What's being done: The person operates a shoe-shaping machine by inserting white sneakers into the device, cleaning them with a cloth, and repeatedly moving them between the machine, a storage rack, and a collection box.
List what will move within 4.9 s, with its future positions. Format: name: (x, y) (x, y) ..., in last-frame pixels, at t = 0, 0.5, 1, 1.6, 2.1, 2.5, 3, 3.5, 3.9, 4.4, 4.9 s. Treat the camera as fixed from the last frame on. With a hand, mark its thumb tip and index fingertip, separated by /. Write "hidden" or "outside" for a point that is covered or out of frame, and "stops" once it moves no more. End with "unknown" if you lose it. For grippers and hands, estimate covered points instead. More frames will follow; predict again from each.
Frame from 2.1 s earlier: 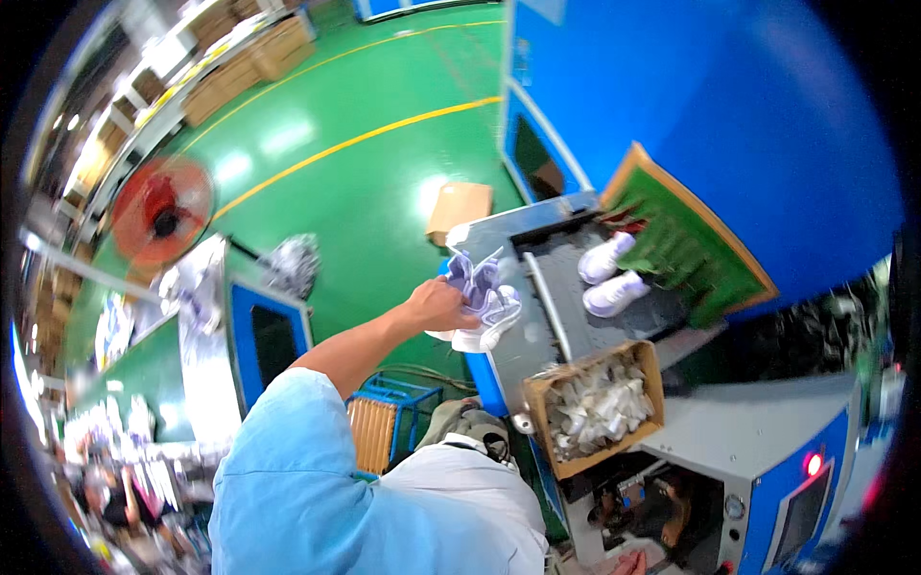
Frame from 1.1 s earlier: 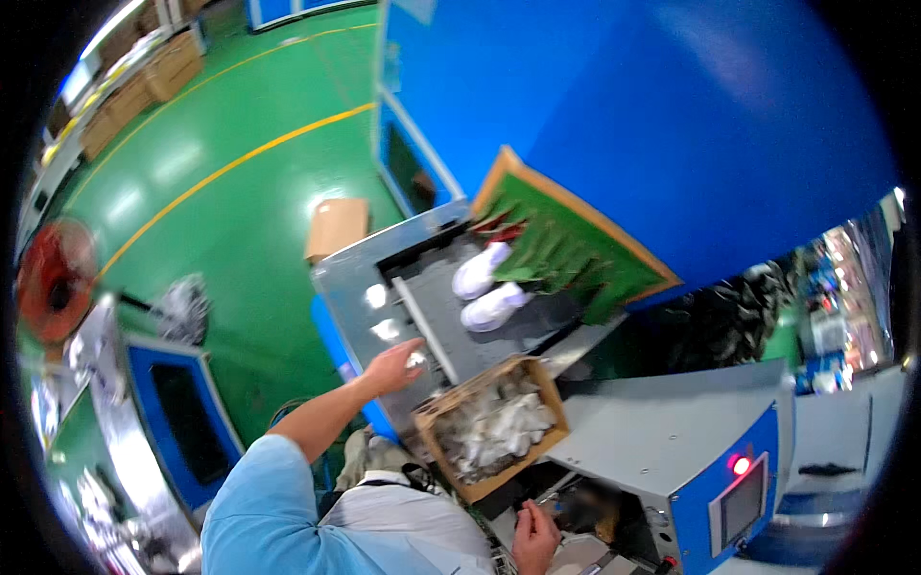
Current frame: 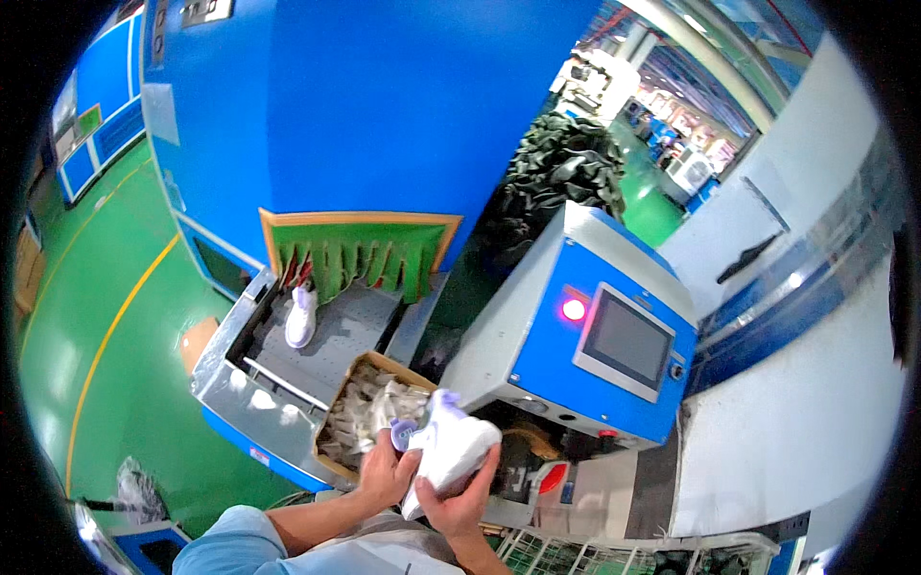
white and lilac sneaker: (449, 448) (505, 538) (519, 514) (514, 474) (513, 486) (424, 551) (412, 528) outside (314, 375) (254, 393) (254, 393)
white and lilac sneaker: (301, 316) (301, 316) (301, 316) (301, 316) (301, 316) (301, 316) (301, 316) (301, 316) (301, 316) (301, 316) (336, 330)
dark green shoe last: hidden (474, 516) hidden hidden hidden (494, 489) outside outside hidden hidden hidden
left hand: (416, 452)/(401, 442) (457, 492)/(465, 500) (469, 532)/(469, 526) (454, 488)/(442, 501) (452, 490)/(447, 509) (430, 523)/(432, 531) (420, 512)/(419, 502) (446, 573)/(447, 561) (269, 416)/(276, 408) (284, 376)/(271, 378) (325, 343)/(324, 338)
right hand: (423, 483)/(488, 442) (520, 543)/(516, 509) (531, 511)/(553, 488) (509, 468)/(541, 447) (496, 504)/(538, 482) (488, 492)/(497, 488) outside outside outside (544, 405)/(566, 377) (539, 421)/(568, 395)

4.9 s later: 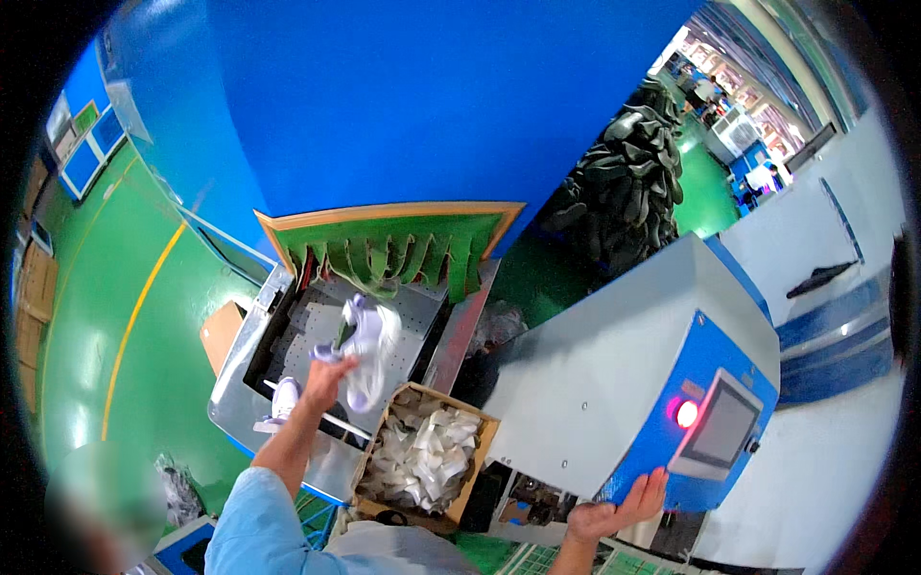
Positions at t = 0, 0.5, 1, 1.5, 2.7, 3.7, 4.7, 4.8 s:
white and lilac sneaker: (282, 404) (282, 404) (282, 404) (282, 404) (282, 404) hidden (265, 404) (262, 400)
white and lilac sneaker: (368, 349) (531, 549) outside (557, 570) (558, 544) outside (298, 418) (296, 416)
dark green shoe last: (345, 333) (509, 516) hidden hidden hidden outside hidden hidden
left hand: (356, 363)/(354, 353) outside/(507, 545) outside (514, 568)/(510, 556) (512, 527)/(504, 542) outside/(491, 571) (300, 464)/(289, 450) (297, 460)/(285, 447)
right hand: (611, 504)/(646, 477) (538, 550)/(538, 520) outside/(580, 551) (561, 568)/(587, 536) (541, 556)/(576, 541) outside outside outside

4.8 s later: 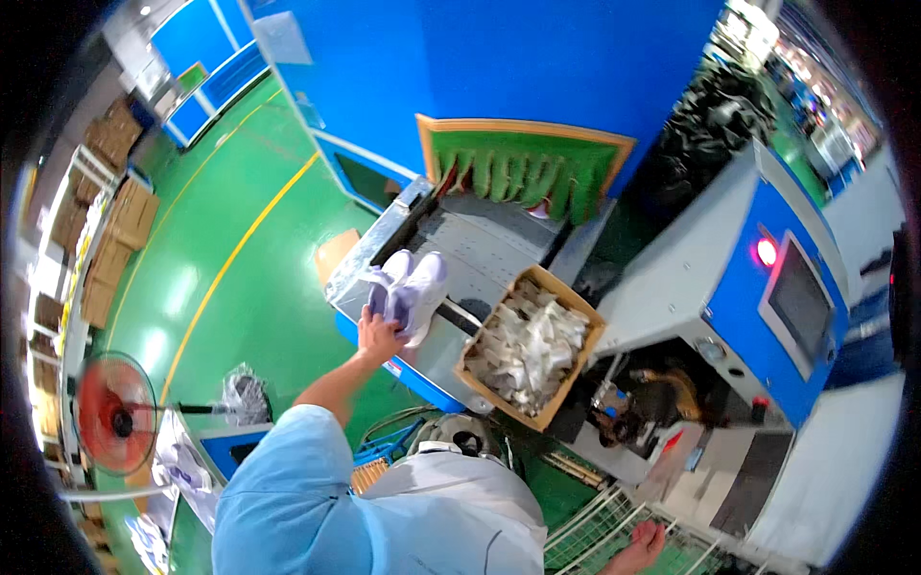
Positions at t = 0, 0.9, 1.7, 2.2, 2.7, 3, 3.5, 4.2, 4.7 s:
white and lilac sneaker: (386, 285) (213, 574) hidden hidden hidden hidden hidden hidden hidden
white and lilac sneaker: (420, 296) (217, 553) hidden hidden hidden hidden hidden hidden hidden
white and lilac sneaker: (538, 210) (538, 210) (540, 208) (519, 214) (599, 360) (646, 439) (629, 512) (667, 437) (659, 443)
left hand: (407, 339)/(398, 327) (234, 556)/(237, 562) (537, 238)/(527, 211) (499, 253)/(505, 242) (569, 395)/(583, 372) (600, 431)/(587, 422) (615, 468)/(607, 466) (619, 455)/(617, 459) (569, 400)/(535, 389)
right hand: (650, 535)/(653, 531) (587, 426)/(588, 416) (693, 344)/(730, 343) (708, 371)/(738, 355) (583, 391)/(657, 355) (605, 459)/(677, 436) (622, 514)/(636, 472) (650, 430)/(697, 398) (649, 440)/(694, 420)

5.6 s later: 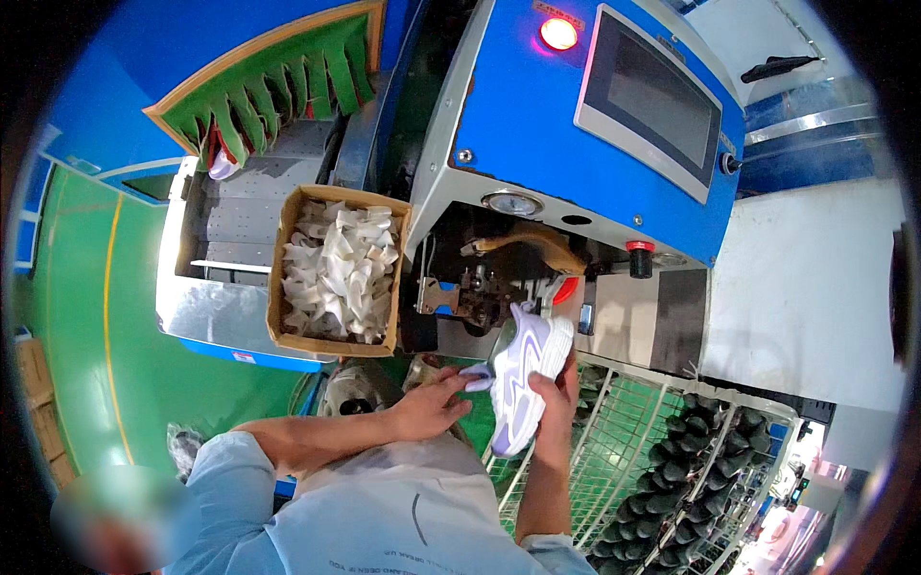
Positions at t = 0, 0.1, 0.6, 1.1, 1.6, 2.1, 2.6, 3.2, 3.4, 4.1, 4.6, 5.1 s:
white and lilac sneaker: (525, 377) (536, 356) (518, 304) (527, 302) (450, 427) (429, 386) (476, 440) (333, 339) (216, 250) (204, 295) stops
white and lilac sneaker: (222, 161) (222, 161) (222, 161) (222, 161) (222, 161) (222, 161) (222, 161) (222, 161) (222, 161) (221, 188) (352, 303) (506, 421)
dark green shoe last: hidden hidden hidden hidden (491, 326) (568, 502) outside hidden hidden hidden hidden hidden
left hand: (464, 405)/(477, 381) (473, 395)/(484, 362) (478, 353)/(480, 350) (456, 355)/(454, 354) (451, 401)/(457, 413) (416, 380)/(424, 366) (483, 451)/(493, 425) (251, 355)/(281, 331) (213, 317)/(211, 310) (252, 173)/(237, 165) (318, 371)/(340, 282) (421, 431)/(423, 434)
right hand: (538, 376)/(559, 337) (540, 357)/(573, 316) (498, 300)/(556, 257) (507, 310)/(566, 277) (476, 383)/(474, 376) (538, 506)/(554, 516) outside (588, 531)/(589, 523) (573, 428)/(572, 416) (529, 233)/(584, 188) (364, 316)/(390, 245) (513, 406)/(529, 350)

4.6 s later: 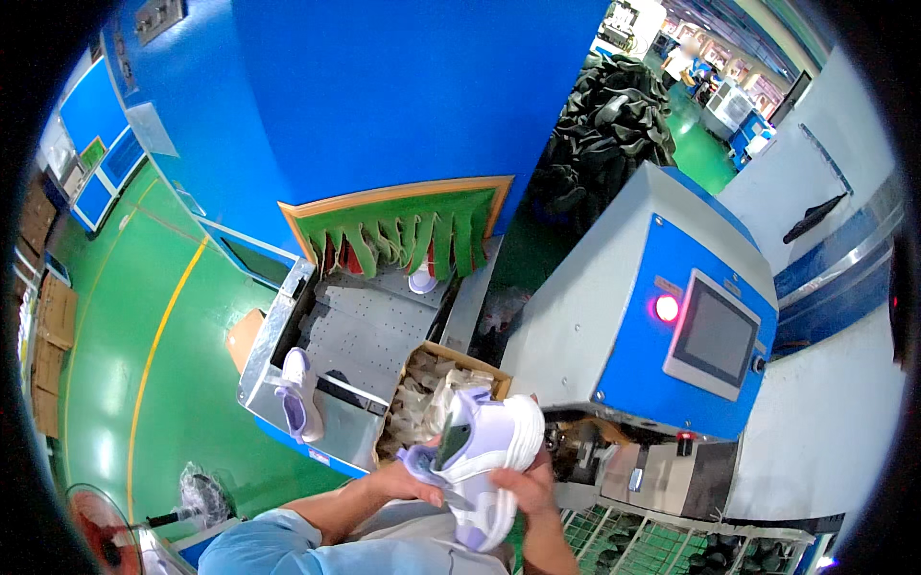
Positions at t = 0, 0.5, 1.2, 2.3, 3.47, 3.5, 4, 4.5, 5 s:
white and lilac sneaker: (486, 463) (572, 554) (592, 489) (575, 537) (587, 465) (589, 464) (551, 535) (484, 521) outside
dark green shoe last: (453, 443) hidden hidden (561, 512) hidden hidden hidden (551, 529) outside
left hand: (445, 504)/(463, 438) (495, 554)/(492, 557) (543, 485)/(546, 488) (542, 562)/(543, 543) (533, 503)/(531, 510) (529, 507)/(527, 514) (540, 506)/(542, 543) (475, 492)/(475, 494) outside/(535, 573)
right hand: (489, 472)/(509, 419) (572, 542)/(590, 502) (590, 477)/(628, 442) (578, 530)/(569, 514) (582, 455)/(618, 433) (583, 455)/(620, 433) (528, 555)/(563, 524) (526, 557)/(570, 541) outside

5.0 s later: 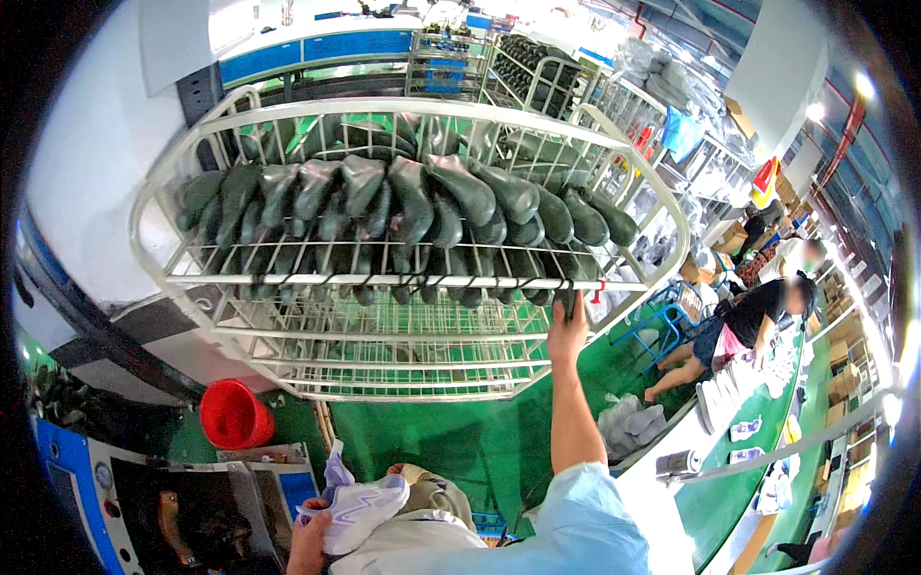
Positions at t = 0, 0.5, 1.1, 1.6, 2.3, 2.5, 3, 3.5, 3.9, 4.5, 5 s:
white and lilac sneaker: (357, 509) (325, 534) outside outside hidden hidden hidden hidden hidden hidden hidden
white and lilac sneaker: outside outside outside outside outside outside hidden outside (179, 562) (185, 532) (190, 544)
left hand: (326, 513)/(323, 506) outside/(307, 574) outside outside outside outside outside outside outside/(262, 560) (253, 535)/(252, 525) outside
right hand: (560, 306)/(575, 291) (541, 265)/(548, 255) (261, 470)/(255, 457) (226, 518)/(223, 516) (141, 570)/(117, 555) (152, 570)/(124, 553) outside outside (253, 546)/(218, 524) (198, 512)/(175, 477) (213, 529)/(178, 500)

